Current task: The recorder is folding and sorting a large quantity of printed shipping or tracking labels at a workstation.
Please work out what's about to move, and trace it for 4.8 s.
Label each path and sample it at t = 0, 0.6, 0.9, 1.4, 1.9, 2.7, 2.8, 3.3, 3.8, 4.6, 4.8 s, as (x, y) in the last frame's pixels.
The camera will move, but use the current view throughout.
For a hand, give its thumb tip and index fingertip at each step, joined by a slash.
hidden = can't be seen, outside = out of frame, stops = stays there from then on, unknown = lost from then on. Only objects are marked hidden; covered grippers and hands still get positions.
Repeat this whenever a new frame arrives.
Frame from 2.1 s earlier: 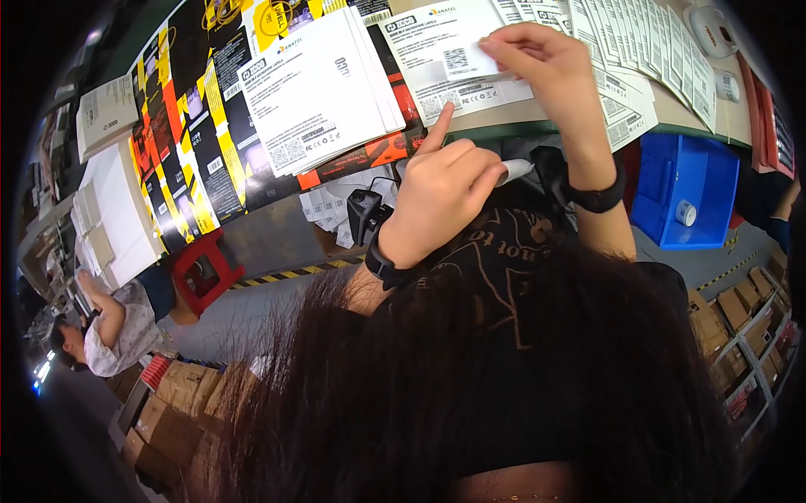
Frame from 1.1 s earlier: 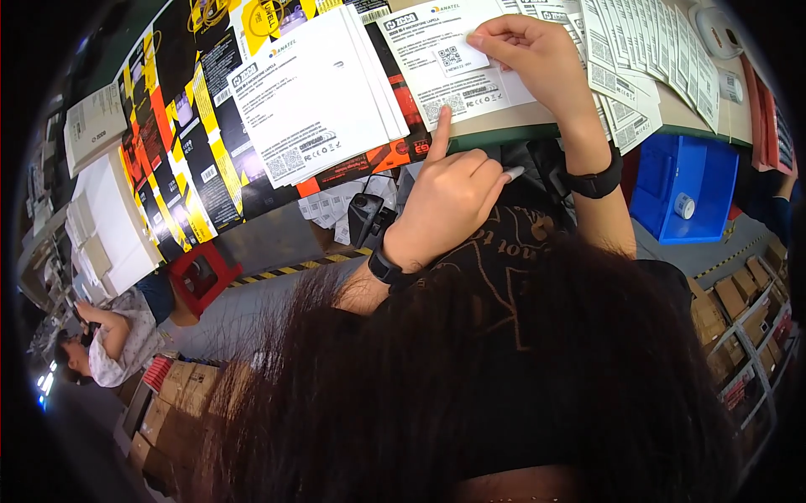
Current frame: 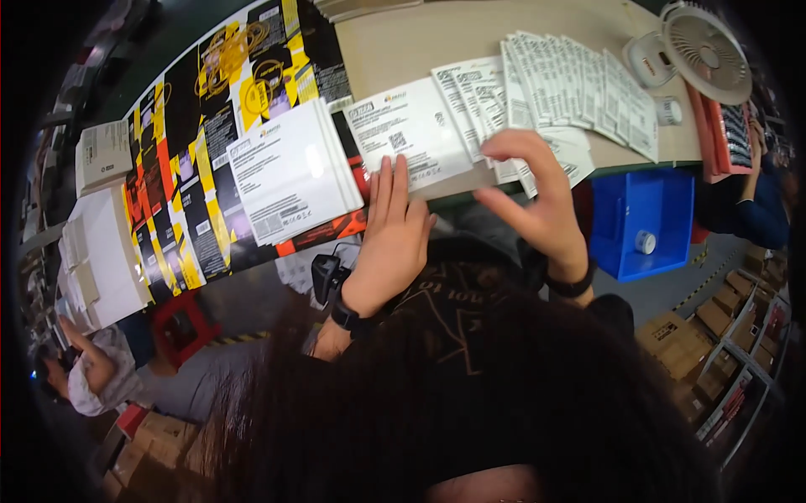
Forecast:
strip of QR code stickers: hidden (446, 178) (457, 161) (494, 110) (548, 119) (523, 137) (525, 146) (557, 163) (552, 167) (570, 170) (574, 181)
batch of white cards with QR stickers: (560, 94) (577, 102) (571, 99) (586, 92) (600, 91) (586, 69) (586, 68) (576, 98) (570, 105) (569, 107) (571, 115)
white printed card: (405, 136) (466, 110) (466, 110) hidden hidden hidden hidden hidden hidden hidden hidden
left hand: (431, 218)/(422, 216) (415, 148)/(422, 154) (421, 115)/(439, 117) (481, 35)/(497, 41) (564, 56)/(570, 64) (529, 74)/(534, 79) (536, 93)/(543, 100) (550, 134)/(563, 133) (547, 147)/(559, 144) (566, 158)/(559, 157) (565, 168)/(558, 169)
right hand: (484, 191)/(496, 144) (543, 190)/(570, 122) (505, 181)/(531, 102) (639, 141)/(654, 125) (612, 138)/(623, 110) (586, 92)/(572, 69) (585, 94)/(574, 69) (579, 139)/(604, 61) (563, 140)/(597, 71) (557, 134)/(587, 82) (556, 143)/(595, 86)

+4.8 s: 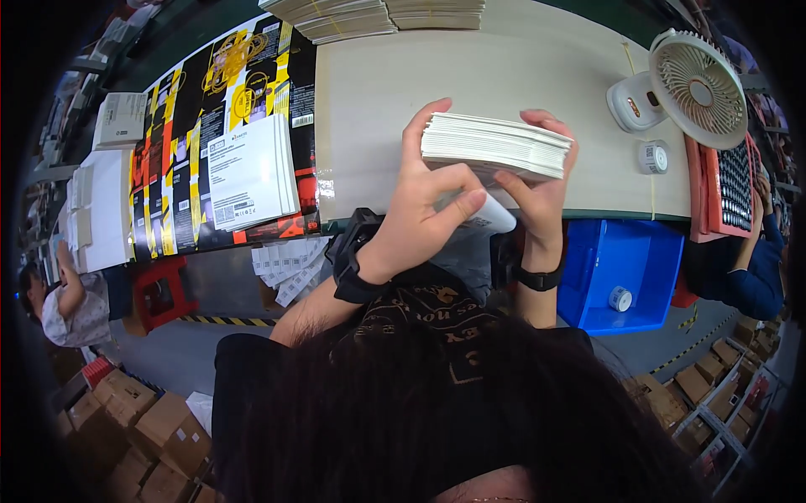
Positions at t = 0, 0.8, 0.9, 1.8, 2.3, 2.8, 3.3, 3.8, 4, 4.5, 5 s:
strip of QR code stickers: (491, 215) (454, 246) (415, 250) (248, 224) (301, 218) (398, 234) (393, 221) (400, 229) (405, 222) (423, 212) (436, 221)
batch of white cards with QR stickers: (495, 146) (569, 96) (578, 99) (540, 110) stops
stack of white printed cards: (251, 172) (251, 172) (251, 172) (248, 175) (291, 163) (290, 177) stops
white printed card: hidden hidden hidden (251, 168) (294, 156) (463, 157) stops
QR code sticker: hidden hidden hidden hidden hidden hidden hidden (414, 211) (437, 206) (452, 140) (497, 147)
QR code sticker: hidden hidden hidden hidden hidden hidden hidden hidden hidden (428, 207) (456, 208)
left hand: (481, 201)/(476, 202) (428, 230)/(416, 238) (386, 239)/(375, 244) (209, 193)/(221, 179) (278, 191)/(279, 197) (378, 223)/(371, 229) (383, 214)/(384, 193) (406, 221)/(403, 204) (418, 227)/(413, 217) (413, 193)/(408, 175) (444, 225)/(437, 222)
right hand: (486, 176)/(540, 119) (587, 75)/(582, 70) (587, 79)/(584, 79) (282, 173)/(299, 144) (351, 170)/(363, 142) (488, 194)/(513, 150) (413, 240)/(415, 225) (423, 217)/(427, 206) (450, 195)/(459, 170) (435, 217)/(468, 154) (478, 200)/(519, 150)

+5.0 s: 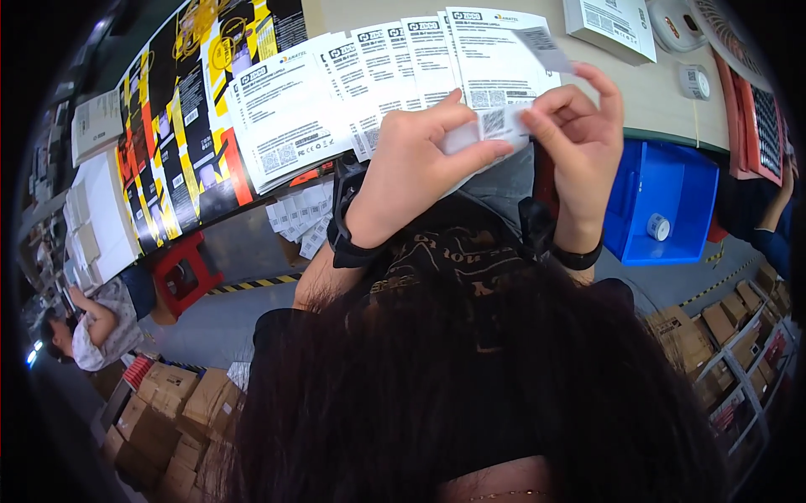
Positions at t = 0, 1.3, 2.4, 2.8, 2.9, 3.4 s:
white printed card: (504, 65) (504, 65) (555, 72) stops
QR code sticker: (544, 49) hidden (537, 31) (507, 24) (514, 16) (499, 79)
QR code sticker: (501, 121) (503, 71) hidden hidden hidden hidden
left hand: (489, 142)/(479, 139) (477, 166)/(467, 157) (454, 167)/(445, 159) (465, 164)/(462, 157) (459, 168)/(458, 160) (454, 173)/(448, 167)
right hand: (528, 110)/(569, 53) (516, 68)/(563, 26) (506, 123)/(514, 67) (494, 110)/(500, 53) (495, 103)/(500, 49) (518, 72)/(518, 66)

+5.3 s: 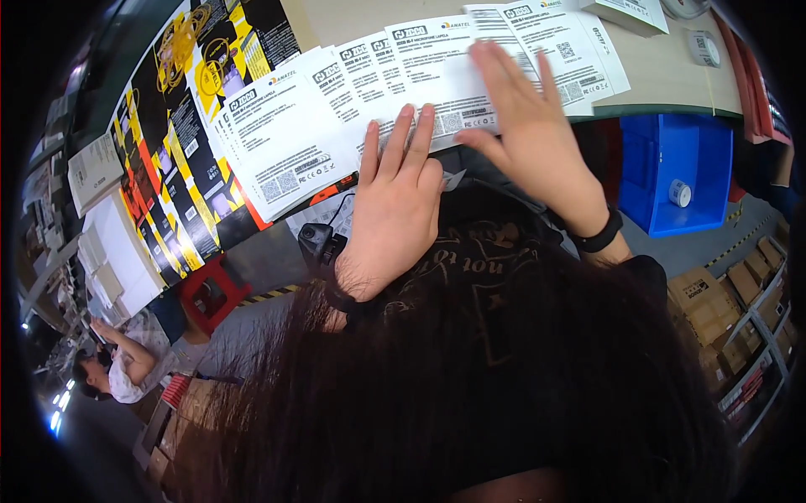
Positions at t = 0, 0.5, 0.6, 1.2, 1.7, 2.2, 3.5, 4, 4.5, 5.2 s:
strip of QR code stickers: (451, 180) (437, 156) (437, 153) (459, 158) (457, 158) (437, 163) (429, 170) (428, 151) (434, 163) (440, 168)
white printed card: (441, 75) (441, 75) (441, 75) (441, 75) (441, 75) (452, 70) (503, 54) hidden hidden hidden
QR code sticker: hidden (449, 150) (449, 146) (466, 74) (459, 76) hidden hidden hidden hidden hidden
QR code sticker: hidden hidden hidden hidden hidden hidden (439, 142) (469, 30) (441, 39) hidden
QR code sticker: hidden hidden hidden hidden hidden hidden (432, 181) (445, 141) (434, 142) (452, 78)
left hand: (433, 183)/(423, 175) (430, 158)/(431, 143) (430, 156)/(424, 154) (439, 166)/(429, 169) (439, 165)/(428, 170) (415, 172)/(408, 165) (422, 154)/(419, 142) (433, 162)/(412, 165) (434, 149)/(423, 148) (410, 160)/(408, 157)
right hand: (455, 131)/(450, 64) (474, 140)/(464, 123) (477, 132)/(468, 120) (485, 64)/(484, 58) (473, 72)/(489, 66) (431, 101)/(427, 54) (453, 144)/(452, 134) (472, 112)/(468, 46) (460, 137)/(458, 53) (474, 73)/(491, 11)

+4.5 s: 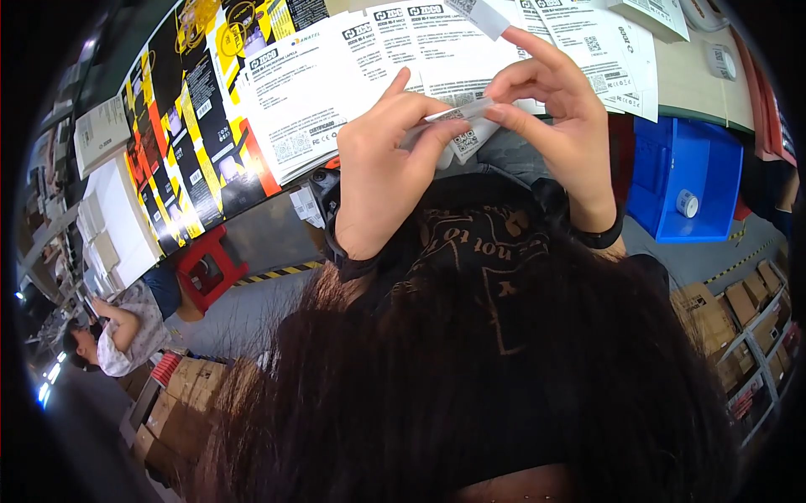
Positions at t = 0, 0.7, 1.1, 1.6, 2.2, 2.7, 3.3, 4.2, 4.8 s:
strip of QR code stickers: (461, 135) (463, 145) (461, 141) (451, 145) (444, 148) (446, 148) (438, 147) (425, 146) (407, 140)
white printed card: (463, 53) (463, 53) (463, 53) (464, 62) (518, 63) hidden hidden hidden hidden
white printed card: hidden hidden hidden hidden (438, 69) (438, 69) (438, 69) (493, 37) (499, 25)
QR code sticker: (480, 14) hidden hidden hidden (513, 26) (454, 61) (449, 64) hidden hidden
QR code sticker: (463, 113) (481, 58) (478, 60) (472, 59) hidden hidden hidden hidden hidden
left hand: (462, 120)/(450, 119) (433, 133)/(431, 129) (431, 138)/(431, 134) (420, 148)/(416, 145) stops
right hand: (489, 111)/(495, 29) (505, 55)/outside (497, 58)/outside (504, 44)/outside (524, 67)/(527, 39) (480, 59)/(481, 55) (466, 66)/(491, 56) (494, 86)/(487, 40) (447, 142)/(449, 133)

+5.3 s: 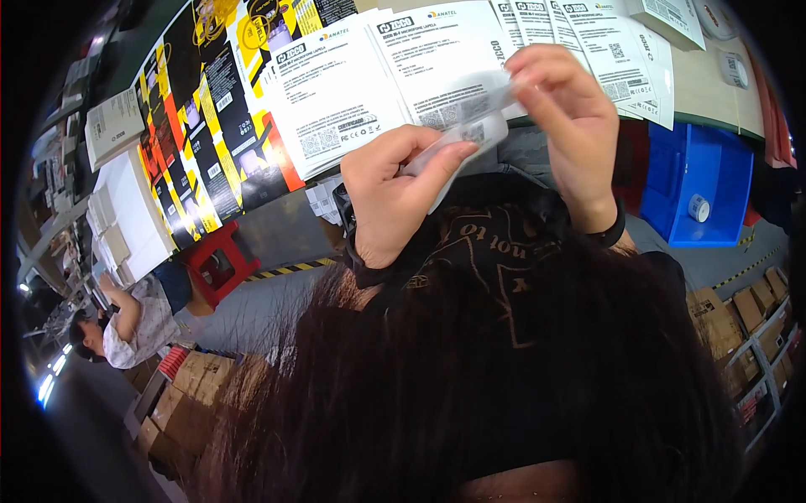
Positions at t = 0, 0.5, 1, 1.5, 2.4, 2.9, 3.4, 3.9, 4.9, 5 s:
strip of QR code stickers: (463, 141) (458, 143) (477, 130) (441, 141) (441, 142) (436, 154) (440, 152) stops
white printed card: (445, 60) (445, 60) (445, 60) (445, 60) (445, 60) (443, 73) (465, 71) (509, 69) hidden hidden
QR code sticker: (485, 97) (452, 58) (525, 18) hidden hidden hidden hidden hidden (453, 70) (453, 70)
QR code sticker: (476, 132) (464, 130) (499, 83) (455, 69) (451, 72) hidden hidden hidden hidden hidden
left hand: (464, 152)/(444, 147) (469, 138)/(456, 126) (454, 140)/(438, 139) (413, 151)/(413, 146) (414, 156)/(412, 150) (411, 159)/(413, 156) (420, 160)/(417, 143) (419, 161)/(414, 153) unknown
right hand: (498, 102)/(502, 57) (482, 147)/(475, 66) (527, 87)/(545, 20) (473, 57)/(491, 5) (463, 56)/(492, 0) (420, 129)/(397, 58) (433, 135)/(421, 58) (467, 100)/(480, 33) (472, 58)/(475, 60) (469, 59)/(474, 61)

